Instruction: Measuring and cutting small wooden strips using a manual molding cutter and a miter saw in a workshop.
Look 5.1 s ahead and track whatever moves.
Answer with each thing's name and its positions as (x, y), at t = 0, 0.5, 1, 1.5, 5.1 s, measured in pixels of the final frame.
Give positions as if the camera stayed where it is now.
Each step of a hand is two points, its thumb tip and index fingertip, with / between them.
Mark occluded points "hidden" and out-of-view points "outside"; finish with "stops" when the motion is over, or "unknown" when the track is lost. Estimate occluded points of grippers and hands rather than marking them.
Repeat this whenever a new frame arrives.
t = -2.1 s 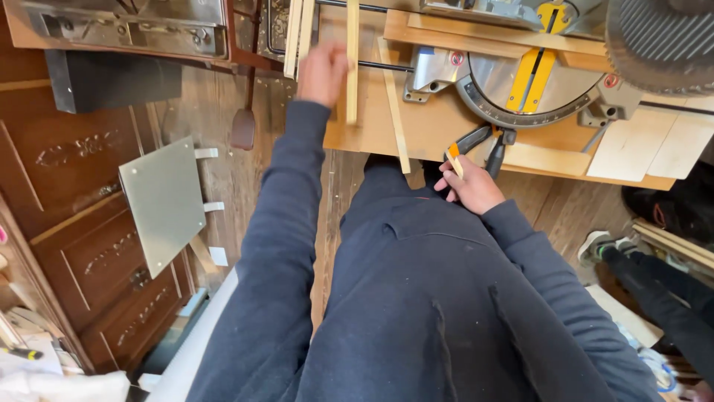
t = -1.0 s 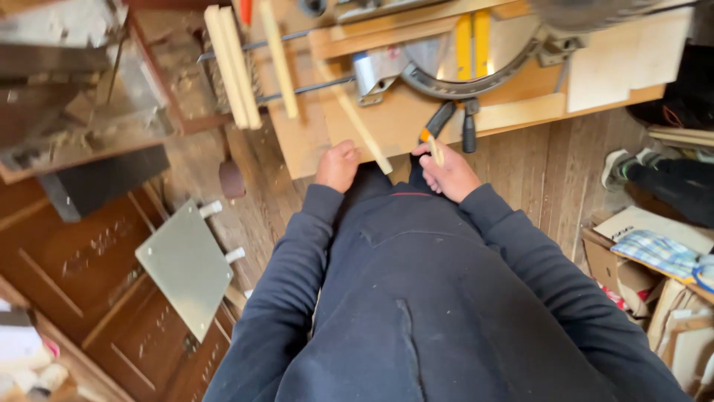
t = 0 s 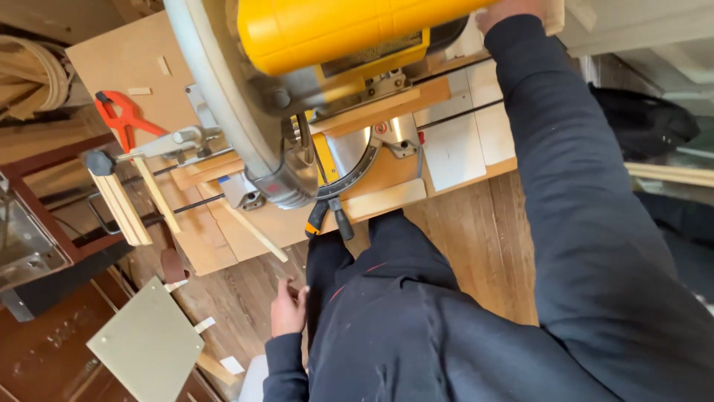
flat pale wooden strip: hidden hidden hidden (513, 66) (260, 316)
left hand: (303, 287)/(291, 278) (325, 287)/(313, 277) (327, 285)/(315, 275) (318, 285)/(308, 275) (276, 322)/(269, 314)
right hand: (478, 11)/(492, 3) (476, 15)/(479, 11) unknown

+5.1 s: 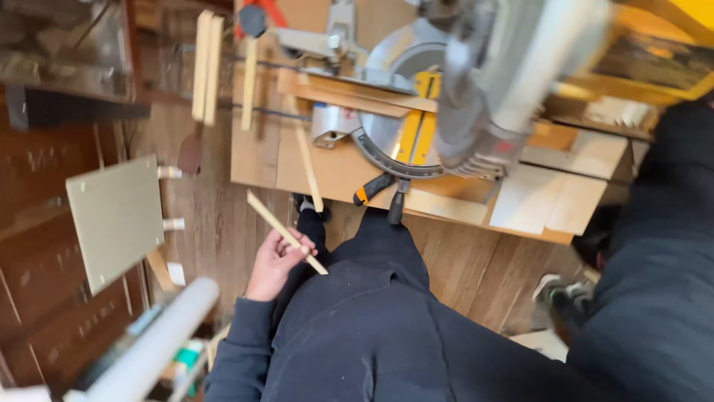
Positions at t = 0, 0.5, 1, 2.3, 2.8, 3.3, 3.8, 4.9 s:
flat pale wooden strip: (249, 84) (249, 84) (249, 84) (249, 84) (249, 84) (249, 84) (249, 84) (232, 50)
flat pale wooden strip: (287, 233) (290, 238) (281, 235) (63, 173) (39, 137) (24, 137) outside (34, 99)
short small wooden piece: hidden hidden hidden (230, 172) (234, 168) (278, 142) (277, 149) (243, 83)
thin wooden slat: hidden hidden (678, 158) (200, 167) (215, 159) (256, 132) (250, 133) (250, 133)
left hand: (299, 246)/(295, 235) (306, 252)/(302, 241) (295, 248)/(292, 237) (76, 197)/(80, 187) (23, 148)/(57, 146) (5, 144)/(40, 143) outside/(16, 135) (14, 116)/(33, 106)

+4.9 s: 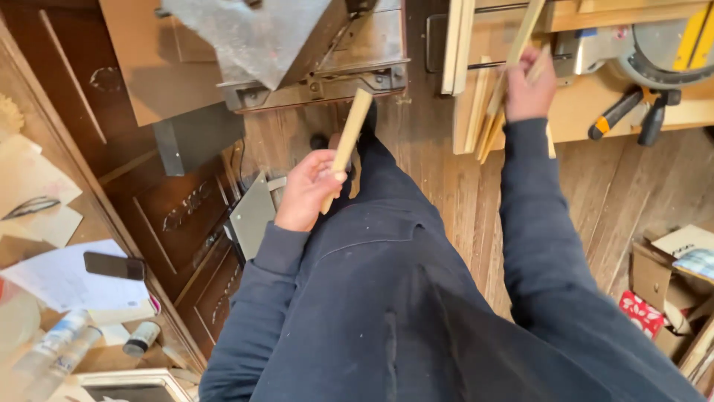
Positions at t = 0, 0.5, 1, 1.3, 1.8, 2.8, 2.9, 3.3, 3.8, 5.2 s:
flat pale wooden strip: (524, 33) (403, 101) (318, 179) (304, 176) (291, 182) (291, 178) (290, 177) (267, 165) (297, 202) (275, 168)
flat pale wooden strip: (347, 147) (342, 163) (286, 188) (279, 187) (278, 188) (281, 190) (280, 189) (258, 175) (280, 209) (265, 161)
short small wooden piece: (538, 67) (441, 155) (362, 196) (349, 195) (343, 191) (330, 178) (328, 178) (296, 197) (282, 231) (350, 181)
left hand: (337, 172)/(340, 156) (310, 179)/(324, 157) (274, 177)/(264, 160) (262, 173)/(256, 160) (258, 177)/(216, 136) (253, 165)/(233, 140) (253, 165)/(233, 140) (249, 161)/(228, 140) (266, 203)/(282, 190) (249, 198)/(237, 179)
right hand: (508, 64)/(516, 54) (407, 147)/(415, 142) (336, 205)/(347, 199) (321, 205)/(330, 198) (315, 204)/(322, 195) (305, 197)/(314, 186) (305, 197)/(314, 186) (287, 211)/(296, 176) (287, 215)/(274, 187) (324, 199)/(322, 173)

